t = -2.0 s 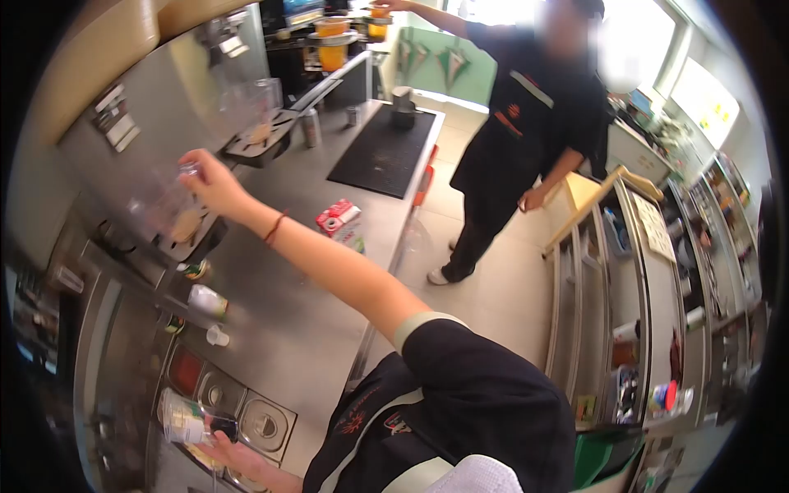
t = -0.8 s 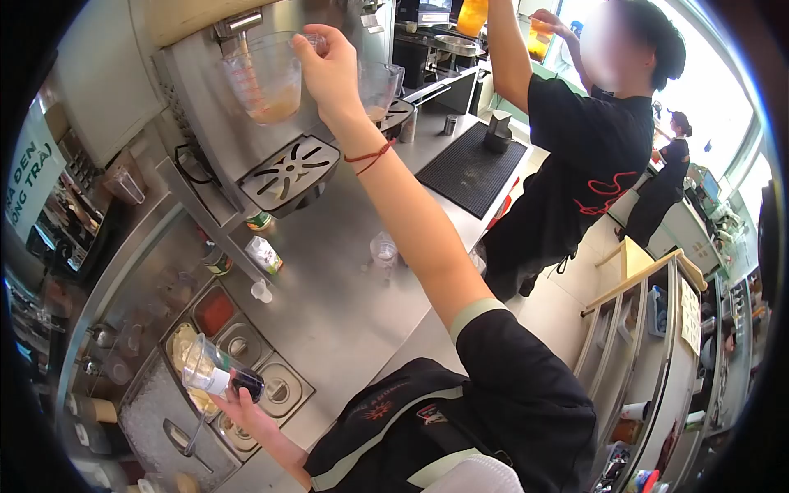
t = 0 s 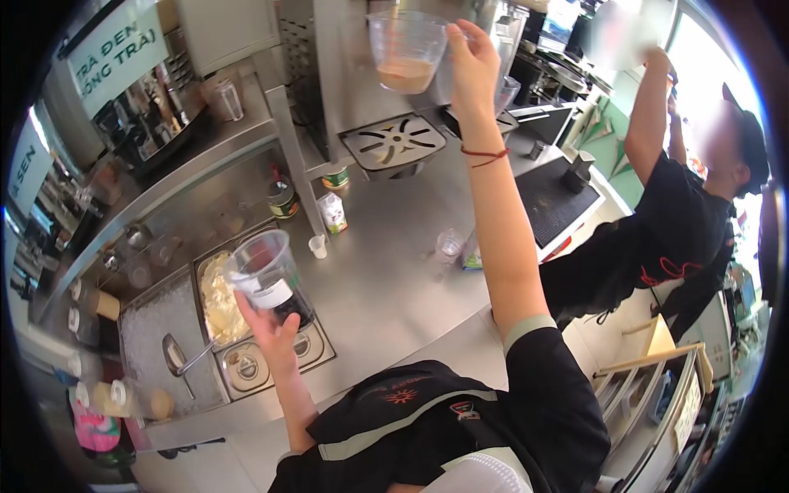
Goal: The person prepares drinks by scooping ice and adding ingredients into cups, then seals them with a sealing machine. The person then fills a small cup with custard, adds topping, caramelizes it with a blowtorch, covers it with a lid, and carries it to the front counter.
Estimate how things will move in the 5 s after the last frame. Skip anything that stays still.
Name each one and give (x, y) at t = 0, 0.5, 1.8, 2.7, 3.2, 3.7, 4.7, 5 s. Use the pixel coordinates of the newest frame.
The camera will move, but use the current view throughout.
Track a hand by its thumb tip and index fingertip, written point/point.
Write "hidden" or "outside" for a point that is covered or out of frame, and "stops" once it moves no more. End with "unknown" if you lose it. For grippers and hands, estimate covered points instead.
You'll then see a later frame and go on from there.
large clear measuring pitcher: (407, 52) (405, 51) (383, 116) (412, 111) (400, 112) stops
clear drink cup with tapioca pearls: (271, 281) (308, 236) (347, 172) (347, 162) (160, 361) (148, 466) (156, 385) (161, 360)
metal ice scoop: (175, 357) (175, 357) (175, 357) (175, 357) (175, 357) (174, 358) (127, 333) (136, 339)
small white label sticker: hidden (265, 231) (280, 166) (288, 181) (122, 390) (119, 473) (131, 397) hidden
left hand: (293, 316)/(240, 287) (306, 266)/(274, 228) (352, 206)/(282, 175) (371, 199)/(290, 177) (164, 399)/(126, 392) (132, 457)/(126, 474) (145, 388)/(134, 399) (153, 368)/(135, 375)
right hand: (449, 28)/(457, 24) (446, 29)/(452, 25) (372, 82)/(373, 77) (449, 94)/(446, 88) (218, 383)/(223, 384) (176, 368)/(184, 375) (142, 333)/(149, 340) (139, 319)/(149, 325)

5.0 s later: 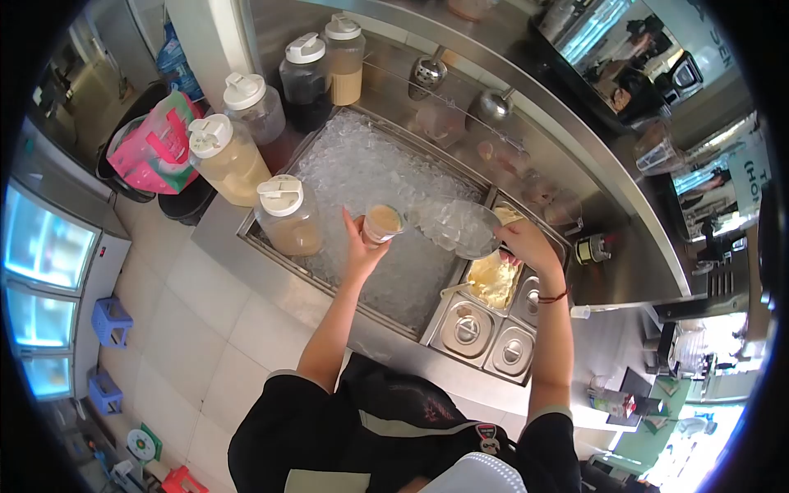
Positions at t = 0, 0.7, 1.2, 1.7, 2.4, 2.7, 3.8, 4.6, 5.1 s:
clear drink cup with tapioca pearls: (382, 226) (388, 191) (447, 256) (602, 413) (690, 427) (718, 388) (697, 368) stops
metal ice scoop: (459, 228) (480, 207) (577, 311) (646, 414) hidden hidden hidden hidden hidden
small white label sticker: hidden hidden hidden (612, 391) (628, 435) (635, 439) (631, 457) (557, 491) (510, 487)
left hand: (389, 239)/(341, 209) (399, 216)/(345, 185) (460, 295)/(415, 232) (593, 434)/(607, 385) (619, 449)/(625, 431) (625, 450)/(634, 437) (630, 464)/(628, 452) (597, 431)/(599, 428) (594, 425)/(601, 422)
right hand: (500, 229)/(502, 248) (518, 222)/(516, 244) (505, 320)/(535, 214) (616, 446)/(657, 410) (698, 425)/(713, 419) unknown

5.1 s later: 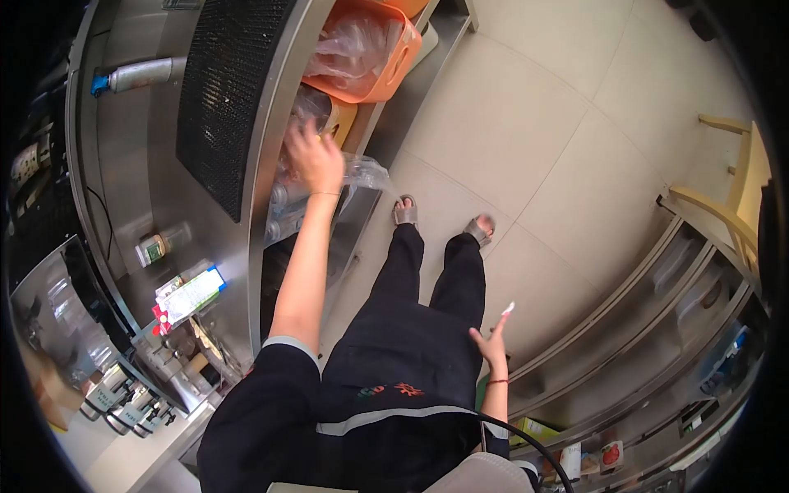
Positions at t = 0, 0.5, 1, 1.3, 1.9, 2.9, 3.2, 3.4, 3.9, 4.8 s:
small white label sticker: (508, 309) (486, 304) (483, 306) (483, 306) (483, 309) (485, 309) (481, 299) (432, 220) hidden hidden
clear plastic sleeve of small cups: (357, 173) (339, 179) (342, 173) (342, 162) (348, 161) (345, 184) (352, 195) (345, 200) (334, 212) (355, 201)
left hand: (326, 135)/(309, 117) (309, 179)/(287, 167) (284, 138)/(278, 140) (261, 127)/(267, 126) (267, 138)/(272, 147) (277, 166)/(276, 171) (299, 181)/(294, 183) (282, 175)/(283, 181) (279, 199)/(287, 196) (308, 370)/(312, 362)
right hand: (473, 329)/(511, 314) (468, 333)/(491, 308) (465, 333)/(487, 311) (464, 334)/(487, 312) (466, 335)/(488, 313) (466, 335)/(488, 314) (461, 325)/(484, 304) (414, 267)/(431, 238) (282, 185)/(314, 128) (269, 160)/(282, 139)

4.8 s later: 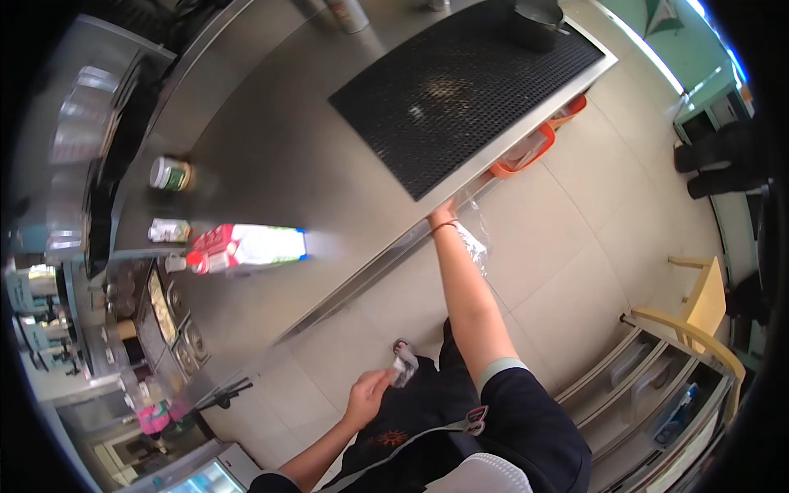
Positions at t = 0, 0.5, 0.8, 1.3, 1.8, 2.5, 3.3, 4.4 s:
small white label sticker: hidden (336, 334) (192, 446) (168, 439) (159, 421) (151, 385) (150, 385) (150, 393)
clear plastic sleeve of small cups: (469, 240) (453, 238) (453, 238) (453, 238) hidden hidden hidden hidden
small clear custard cup: (402, 367) (232, 417) (186, 450) (168, 438) (158, 419) (149, 385) stops
long metal ladle: hidden hidden (161, 356) (161, 356) (161, 356) (142, 330) (162, 346) (162, 343)
left hand: (387, 379)/(391, 372) (219, 412)/(220, 403) (179, 452)/(174, 446) (168, 440)/(160, 435) (154, 425)/(157, 415) (147, 387)/(147, 376) (144, 386)/(146, 377) (143, 392)/(145, 383)
right hand: (434, 171)/(446, 162) (339, 348)/(344, 332) (192, 453)/(195, 443) (167, 441)/(156, 413) (143, 385)/(138, 376) (148, 343)/(149, 341) (163, 354)/(164, 352) (166, 355)/(168, 354)

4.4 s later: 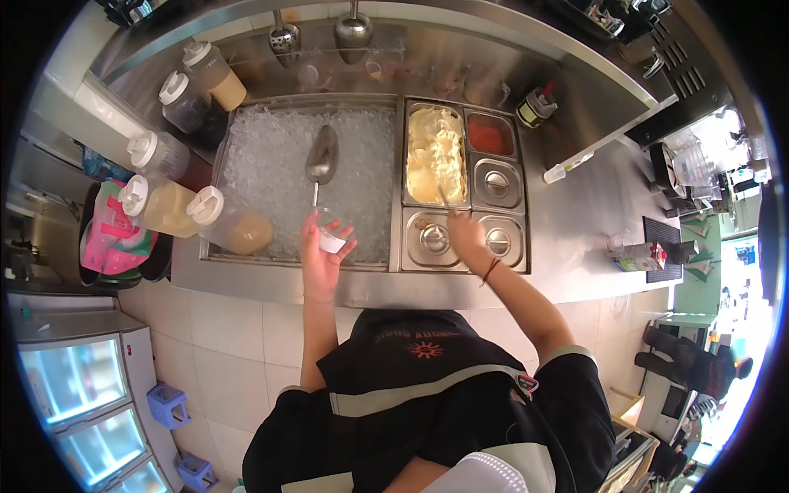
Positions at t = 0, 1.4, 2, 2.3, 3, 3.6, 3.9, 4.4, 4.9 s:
small white label sticker: (332, 243) (354, 232) (387, 218) (409, 184) hidden hidden hidden hidden hidden
small clear custard cup: (328, 232) (347, 225) (378, 214) (413, 176) (455, 152) (450, 153) (457, 152) (454, 161) (447, 155)
long metal ladle: (444, 197) (447, 205) (469, 198) (484, 164) (504, 162) (505, 168) (509, 160) (510, 173) (514, 173)
left hand: (309, 227)/(321, 213) (336, 222)/(333, 204) (375, 203)/(368, 194) (393, 168)/(414, 174) (426, 132)/(465, 135) (426, 133)/(461, 131) (426, 145)/(462, 136) (427, 156)/(427, 128) (448, 175)/(436, 131)
right hand: (457, 221)/(457, 222) (452, 222)/(453, 222) (486, 198)/(480, 207) (514, 201)/(513, 223) (536, 227)/(532, 245) (538, 235)/(538, 243) (541, 232)/(540, 244) (546, 240)/(544, 253) (558, 241)/(556, 255)

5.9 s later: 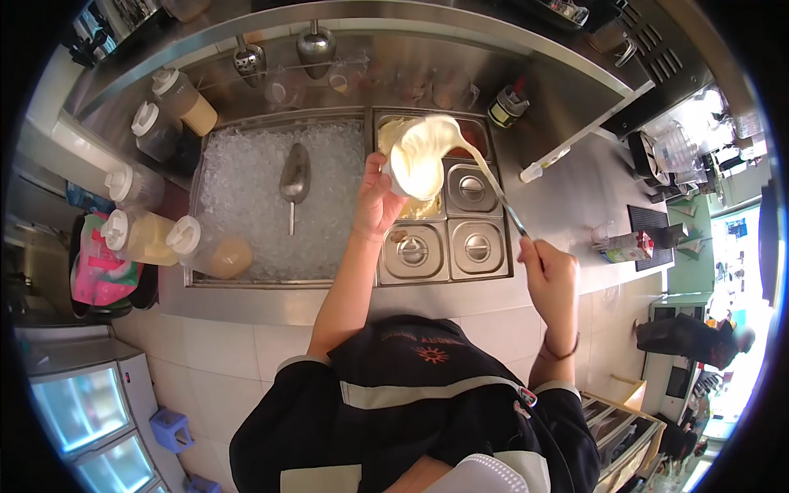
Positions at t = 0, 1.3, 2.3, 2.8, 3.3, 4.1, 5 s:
small clear custard cup: (413, 171) (362, 200) (653, 317) (655, 251) (655, 242) stops
long metal ladle: (486, 173) (423, 220) hidden hidden hidden hidden hidden
small metal shaker: hidden hidden (657, 198) (657, 198) (657, 198) (681, 223) (675, 251)
small clear measuring cup: (603, 233) (603, 233) (603, 233) (603, 233) (603, 233) (603, 233) (688, 227)
left hand: (390, 186)/(381, 152) (349, 228)/(362, 171) (652, 331)/(656, 312) (657, 262)/(655, 247) (654, 252)/(652, 225) (606, 252)/(604, 242) (689, 240)/(689, 232)
right hand: (525, 244)/(528, 261) (437, 241)/(436, 241) (601, 358)/(594, 357) (647, 320)/(642, 320) (667, 242)/(665, 240) (681, 229)/(681, 223) (675, 254)/(675, 252)

